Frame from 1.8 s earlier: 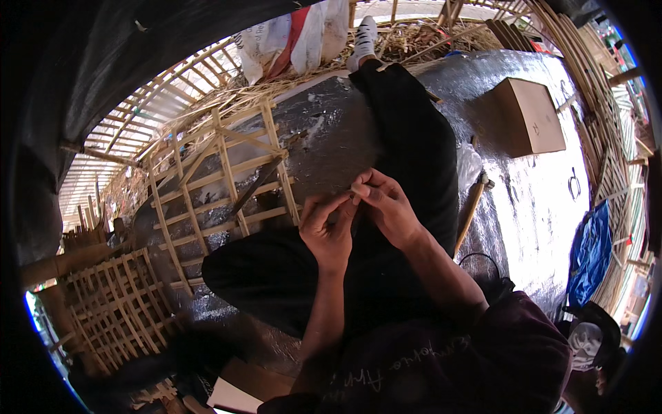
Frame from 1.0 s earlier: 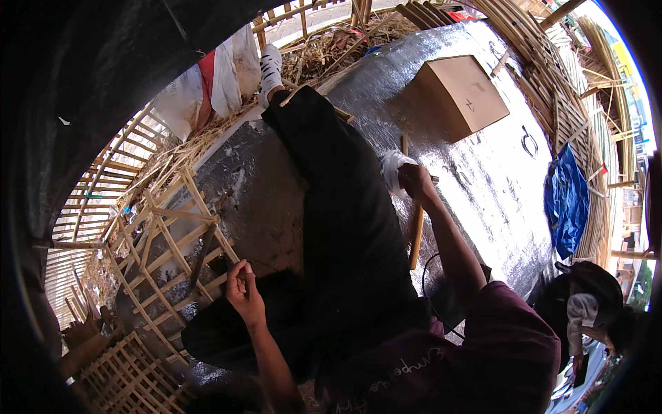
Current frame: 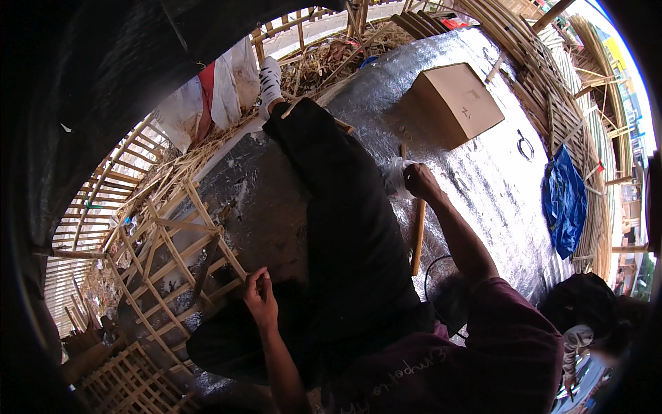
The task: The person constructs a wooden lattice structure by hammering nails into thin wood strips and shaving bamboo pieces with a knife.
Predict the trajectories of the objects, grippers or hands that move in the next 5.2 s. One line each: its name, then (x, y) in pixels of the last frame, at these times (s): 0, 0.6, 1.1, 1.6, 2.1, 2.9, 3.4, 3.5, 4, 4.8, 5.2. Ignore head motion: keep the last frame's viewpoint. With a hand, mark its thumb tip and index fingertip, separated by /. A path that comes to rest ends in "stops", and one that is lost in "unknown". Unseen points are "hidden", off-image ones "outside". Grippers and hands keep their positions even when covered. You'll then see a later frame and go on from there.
claw hammer with wooden handle: (420, 226) (420, 226) (420, 226) (420, 226) (420, 226) (424, 211) (430, 209) (433, 209) (399, 189) (271, 232) (276, 232)
small metal nail: hidden (417, 179) (412, 179) (406, 187) (311, 266) (219, 227) stops
left hand: (266, 275)/(266, 270) (267, 274)/(267, 268) (267, 274)/(266, 268) (272, 271)/(268, 261) (308, 271)/(301, 265) (216, 230)/(212, 228) (218, 230)/(213, 228) (217, 229)/(213, 229) (216, 236)/(213, 235) stops
right hand: (407, 177)/(408, 180) (421, 177)/(418, 179) (418, 177)/(414, 178) (417, 186)/(408, 188) (314, 276)/(309, 268) (414, 229)/(427, 217) (425, 225)/(432, 218) (432, 223)/(435, 221) (403, 210)/(400, 211) (281, 240)/(284, 241) (284, 242)/(287, 241)

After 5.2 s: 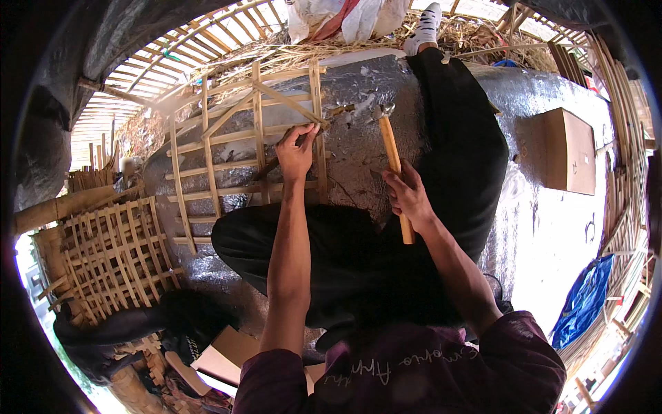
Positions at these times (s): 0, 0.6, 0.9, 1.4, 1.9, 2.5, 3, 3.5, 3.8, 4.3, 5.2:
claw hammer with wooden handle: (393, 159) (368, 163) (366, 164) (371, 164) (371, 164) (362, 166) (356, 168) stops
right hand: (386, 172)/(385, 173) (366, 178)/(370, 178) (364, 179)/(370, 181) (367, 179)/(371, 176) (368, 178)/(372, 181) (362, 178)/(363, 182) (353, 180)/(358, 184) stops

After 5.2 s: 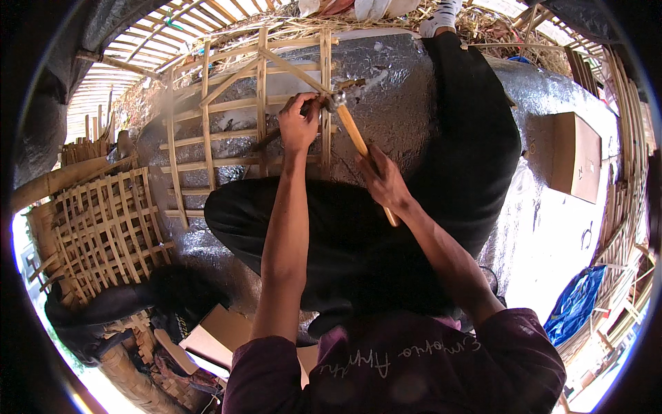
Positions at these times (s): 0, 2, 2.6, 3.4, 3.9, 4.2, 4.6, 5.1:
claw hammer with wooden handle: (360, 146) (364, 130) (353, 130) (354, 133) (353, 132) (355, 128) (367, 127) (345, 133)
right hand: (357, 158)/(362, 161) (362, 145)/(368, 148) (355, 149)/(363, 146) (354, 151)/(361, 149) (354, 148)/(361, 148) (354, 146)/(363, 148) (355, 139)/(359, 142) (332, 147)/(334, 133)

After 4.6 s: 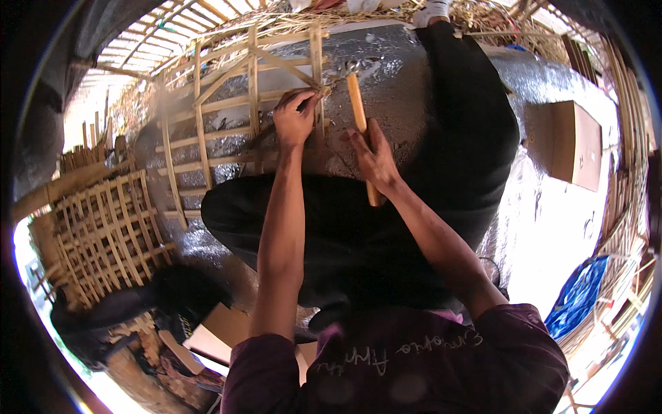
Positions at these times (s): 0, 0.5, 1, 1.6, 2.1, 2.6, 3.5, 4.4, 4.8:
claw hammer with wooden handle: (360, 120) (339, 127) (334, 128) (349, 114) (350, 103) (349, 101) (364, 96) (346, 105) (345, 110)
small metal nail: (319, 93) (306, 94) (301, 93) (308, 91) (308, 93) (306, 92) (312, 90) stops
left hand: (316, 95)/(310, 94) (304, 96)/(297, 96) (299, 94)/(294, 93) (305, 92)/(298, 90) (304, 92)/(299, 90) (304, 93)/(299, 91) (309, 93)/(304, 90) (313, 92)/(309, 90) (314, 92)/(309, 90)
right hand: (348, 133)/(354, 135) (326, 141)/(328, 128) (321, 140)/(324, 127) (335, 129)/(341, 121) (345, 105)/(347, 107) (346, 104)/(350, 118) (361, 109)/(368, 114) (349, 131)/(361, 127) (348, 132)/(360, 129)

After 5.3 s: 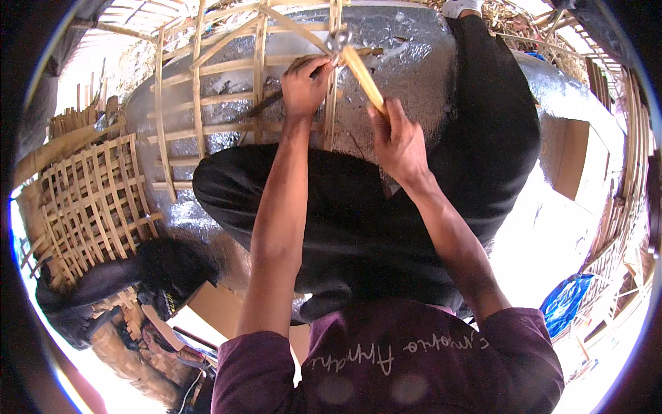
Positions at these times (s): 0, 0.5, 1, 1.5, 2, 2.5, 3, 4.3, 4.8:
claw hammer with wooden handle: (370, 88) (382, 79) (392, 84) (400, 86) (408, 80) (406, 79) (407, 78) (386, 85) (368, 87)
left hand: (333, 59)/(327, 56) (332, 60)/(326, 57) (328, 56)/(321, 56) (330, 58)/(324, 56) (310, 64)/(303, 63) (304, 87)/(300, 84) (307, 87)/(305, 85) (308, 93)/(302, 88) (309, 123)/(298, 118)
right hand: (371, 108)/(384, 109) (378, 104)/(390, 107) (390, 102)/(396, 114) (397, 97)/(397, 113) (401, 93)/(401, 107) (398, 92)/(399, 111) (399, 92)/(397, 109) (378, 106)/(384, 105) (370, 114)/(375, 105)

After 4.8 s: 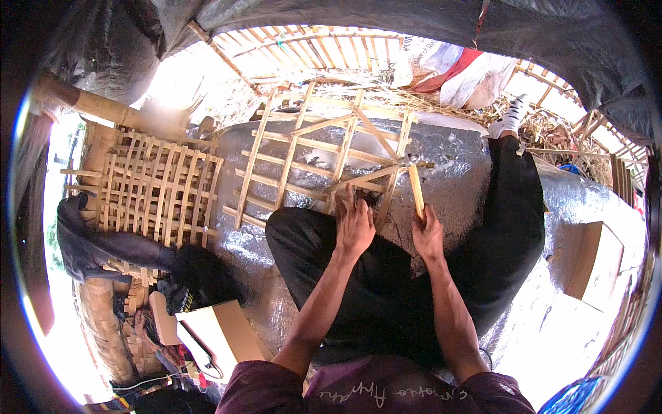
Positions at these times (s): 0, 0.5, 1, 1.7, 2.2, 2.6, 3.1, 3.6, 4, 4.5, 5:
left hand: (367, 211)/(360, 205) (364, 210)/(357, 202) (362, 209)/(355, 204) (362, 216)/(356, 204) (360, 212)/(354, 201) (360, 212)/(355, 203) (362, 212)/(358, 206) (364, 214)/(359, 204) (365, 203)/(358, 201) (384, 163)/(381, 153) (390, 165)/(388, 163)

